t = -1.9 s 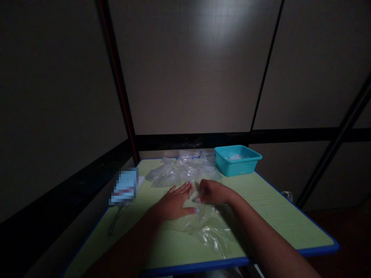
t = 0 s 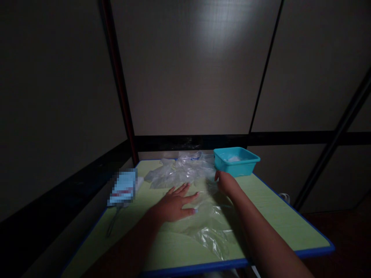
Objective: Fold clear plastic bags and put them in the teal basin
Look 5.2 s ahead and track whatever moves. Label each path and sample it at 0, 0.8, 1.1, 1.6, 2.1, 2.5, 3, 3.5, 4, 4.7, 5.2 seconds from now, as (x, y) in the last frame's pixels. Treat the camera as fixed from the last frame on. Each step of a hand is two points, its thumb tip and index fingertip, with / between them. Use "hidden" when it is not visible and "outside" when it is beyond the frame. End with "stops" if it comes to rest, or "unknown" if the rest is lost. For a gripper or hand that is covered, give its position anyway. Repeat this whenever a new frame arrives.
left hand: (195, 213)/(199, 194) (195, 213)/(195, 189) (195, 214)/(192, 186) (195, 213)/(191, 185) (205, 239)/(205, 215) (213, 277)/(215, 238) (225, 271)/(228, 243) (211, 219)/(212, 225) (207, 216)/(208, 216) (200, 231)/(202, 214) (201, 233)/(206, 214)
right hand: (220, 182)/(216, 180) (209, 171)/(209, 177) (192, 186)/(192, 198) (198, 184)/(196, 196) (200, 183)/(197, 194) (200, 184)/(196, 191) (199, 184)/(196, 190) (200, 183)/(197, 190) (211, 215)/(208, 210) (209, 213)/(211, 207) (210, 213)/(213, 208)

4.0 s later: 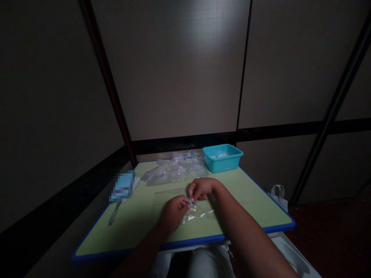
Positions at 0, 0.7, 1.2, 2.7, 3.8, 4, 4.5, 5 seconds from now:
clear plastic bag: (186, 206) (185, 206) (186, 207) (178, 206) (180, 204) stops
left hand: (190, 205)/(192, 205) (184, 217)/(187, 204) (184, 219)/(189, 203) (159, 255)/(164, 217) (182, 245)/(186, 214) (187, 221)/(187, 198) (193, 206)/(188, 190) (191, 204)/(188, 186)
right hand: (193, 203)/(192, 201) (193, 203)/(196, 198) (195, 203)/(198, 199) (192, 223)/(187, 200) unknown

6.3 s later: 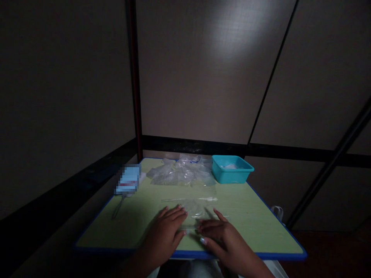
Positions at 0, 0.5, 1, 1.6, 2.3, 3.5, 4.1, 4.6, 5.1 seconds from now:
clear plastic bag: (190, 215) (181, 212) (181, 209) (181, 208) (181, 208) (183, 208) (183, 208) (184, 207) (188, 206)
left hand: (184, 233)/(191, 215) (162, 210)/(162, 213) (161, 206)/(162, 209) (163, 210)/(161, 198) (160, 202)/(161, 203) (186, 226)/(192, 206) (187, 228)/(191, 206) (188, 230)/(191, 209) (187, 230)/(192, 210)
right hand: (204, 241)/(196, 240) (201, 218)/(202, 218) (200, 207)/(195, 204) (200, 203)/(195, 204) (201, 204)/(196, 203) (196, 200)/(195, 201) (196, 199)/(195, 200) (208, 205)/(206, 199) (221, 208)/(224, 211)

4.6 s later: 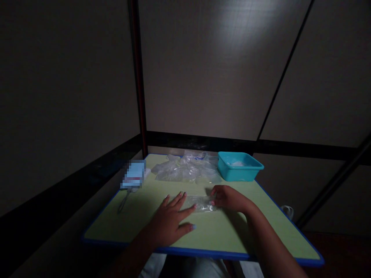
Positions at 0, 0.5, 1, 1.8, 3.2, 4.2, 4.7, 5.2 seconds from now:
right hand: (213, 204)/(212, 197) (228, 207)/(230, 210) (199, 222)/(197, 202) (213, 218)/(221, 207) (226, 196)/(227, 194) (224, 188)/(226, 187) (193, 213)/(191, 196) (210, 207)/(210, 193)

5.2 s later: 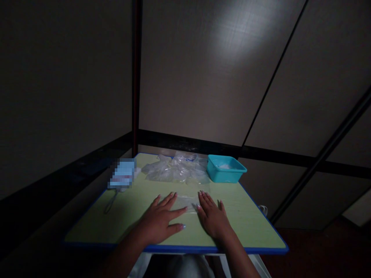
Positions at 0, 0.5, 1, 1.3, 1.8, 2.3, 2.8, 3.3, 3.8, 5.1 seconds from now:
clear plastic bag: (184, 204) (182, 204) (183, 203) (183, 204) (183, 204) (180, 204) (177, 205) (180, 206) (183, 204) (186, 204)
right hand: (199, 206)/(200, 193) (198, 203)/(201, 190) (199, 206)/(200, 193) (203, 204)/(206, 194) (184, 215)/(183, 197) unknown

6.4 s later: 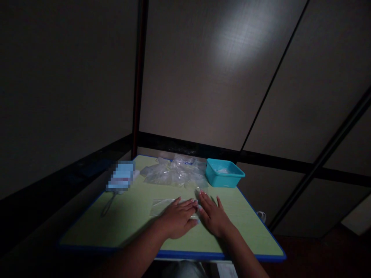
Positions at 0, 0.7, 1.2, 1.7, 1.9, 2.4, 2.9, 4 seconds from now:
left hand: (198, 223)/(201, 209) (164, 196)/(160, 195) (166, 203)/(158, 199) (166, 203)/(157, 209) (165, 201)/(157, 207) (164, 202)/(157, 205) (168, 198)/(161, 202) (163, 196)/(157, 200)
right hand: (200, 209)/(199, 194) (197, 209)/(198, 192) (182, 213)/(184, 196) (182, 211)/(184, 195) unknown

